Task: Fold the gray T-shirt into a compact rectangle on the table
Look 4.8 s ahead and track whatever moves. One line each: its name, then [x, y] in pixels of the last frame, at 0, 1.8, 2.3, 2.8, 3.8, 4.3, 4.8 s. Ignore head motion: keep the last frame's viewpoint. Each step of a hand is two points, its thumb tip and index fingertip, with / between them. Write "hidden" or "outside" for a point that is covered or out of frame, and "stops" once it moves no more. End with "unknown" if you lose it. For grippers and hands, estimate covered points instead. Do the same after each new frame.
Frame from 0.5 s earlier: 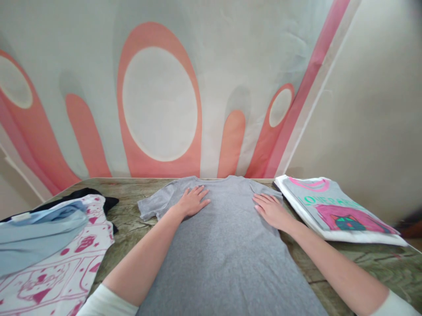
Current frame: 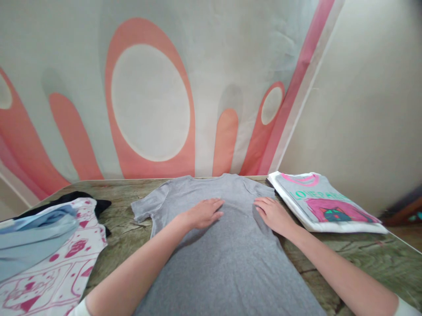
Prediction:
plain gray T-shirt: [216, 235] [201, 225] [205, 226] [207, 224] [208, 229] stops
left hand: [221, 214]/[225, 202] [262, 194]/[263, 191] [253, 188]/[254, 181] [244, 193]/[246, 188] [237, 203]/[235, 203] [220, 197]/[219, 198] [244, 212]/[243, 211]
right hand: [258, 208]/[253, 206] [280, 292]/[262, 279] [297, 292]/[284, 295] [303, 290]/[302, 298] [253, 198]/[254, 201] [258, 200]/[257, 203] [250, 202]/[254, 209]

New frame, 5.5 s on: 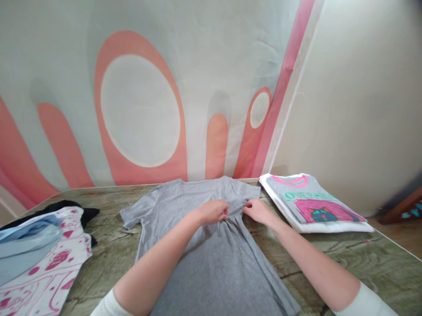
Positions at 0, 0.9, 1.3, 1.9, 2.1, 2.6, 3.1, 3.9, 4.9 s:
plain gray T-shirt: [199, 237] [201, 239] [200, 240] [198, 236] [198, 236] [197, 236] [195, 237] [191, 240] [188, 240]
left hand: [225, 217]/[226, 217] [218, 215]/[217, 215] [223, 214]/[224, 213] [238, 225]/[240, 211] unknown
right hand: [245, 210]/[246, 214] [251, 222]/[254, 226] [251, 229]/[255, 234] [250, 191]/[248, 189] [249, 194]/[246, 190] [250, 205]/[251, 207] [255, 242]/[263, 246] [254, 251]/[262, 258] [251, 256]/[258, 262]

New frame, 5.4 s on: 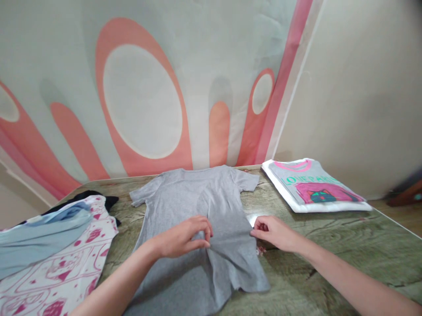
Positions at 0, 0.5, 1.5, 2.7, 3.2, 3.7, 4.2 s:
plain gray T-shirt: [198, 221] [196, 222] [196, 224] [198, 224] [198, 222] [205, 218] [207, 218]
left hand: [213, 245]/[212, 245] [232, 284]/[233, 255] [249, 244]/[254, 232] [246, 243]/[253, 231] [250, 248]/[256, 235] [256, 238]/[256, 224] [232, 272]/[248, 267]
right hand: [252, 233]/[258, 236] [252, 228]/[258, 234] [249, 191]/[243, 190] [243, 198]/[237, 191] [243, 196]/[237, 190] [245, 189]/[239, 184] [246, 189]/[240, 184]

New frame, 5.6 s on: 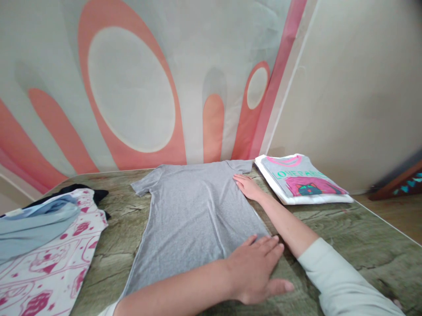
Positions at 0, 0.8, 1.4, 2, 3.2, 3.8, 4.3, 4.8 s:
plain gray T-shirt: [199, 212] [198, 212] [199, 214] [203, 215] [189, 221] stops
left hand: [296, 290]/[285, 248] [294, 305]/[281, 256] [277, 282]/[267, 242] [236, 235]/[231, 212] unknown
right hand: [238, 183]/[232, 179] [239, 183]/[234, 180] [240, 181]/[239, 184] [244, 179]/[246, 176] [241, 179]/[241, 173] [237, 177]/[236, 172] [229, 173]/[230, 166] [227, 176]/[226, 168]

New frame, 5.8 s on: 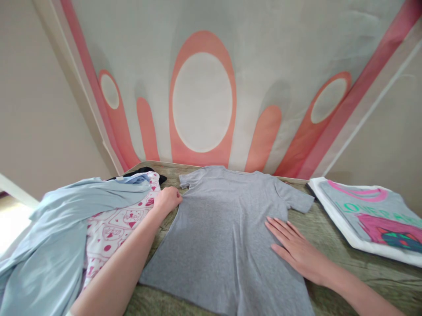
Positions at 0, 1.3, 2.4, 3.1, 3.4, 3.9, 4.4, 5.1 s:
plain gray T-shirt: [231, 226] [234, 226] [234, 227] [235, 228] [235, 230] [247, 215] [248, 221] [249, 225]
left hand: [179, 199]/[179, 200] [187, 210]/[185, 209] [177, 225]/[177, 228] [179, 224]/[174, 228] [173, 238]/[170, 243] [195, 212]/[195, 209] [188, 238]/[195, 235] [195, 261]/[198, 253]

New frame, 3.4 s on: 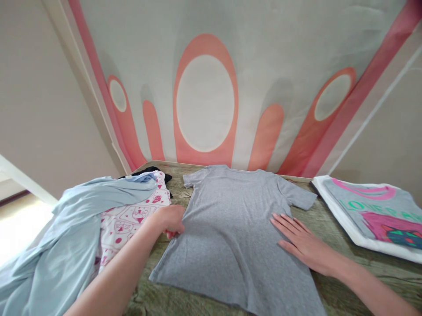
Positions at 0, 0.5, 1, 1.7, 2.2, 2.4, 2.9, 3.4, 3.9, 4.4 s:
plain gray T-shirt: [237, 226] [250, 212] [250, 218] [251, 221] [250, 221] [248, 221] [251, 221] [249, 221] [251, 223] [251, 228]
left hand: [178, 232]/[175, 237] [199, 208]/[199, 206] [192, 233]/[199, 230] [199, 252]/[201, 246] [192, 248]/[193, 250] [184, 241]/[184, 243] [192, 275]/[192, 277] [180, 270]/[178, 270] [221, 243]/[224, 221] [219, 250]/[222, 225]

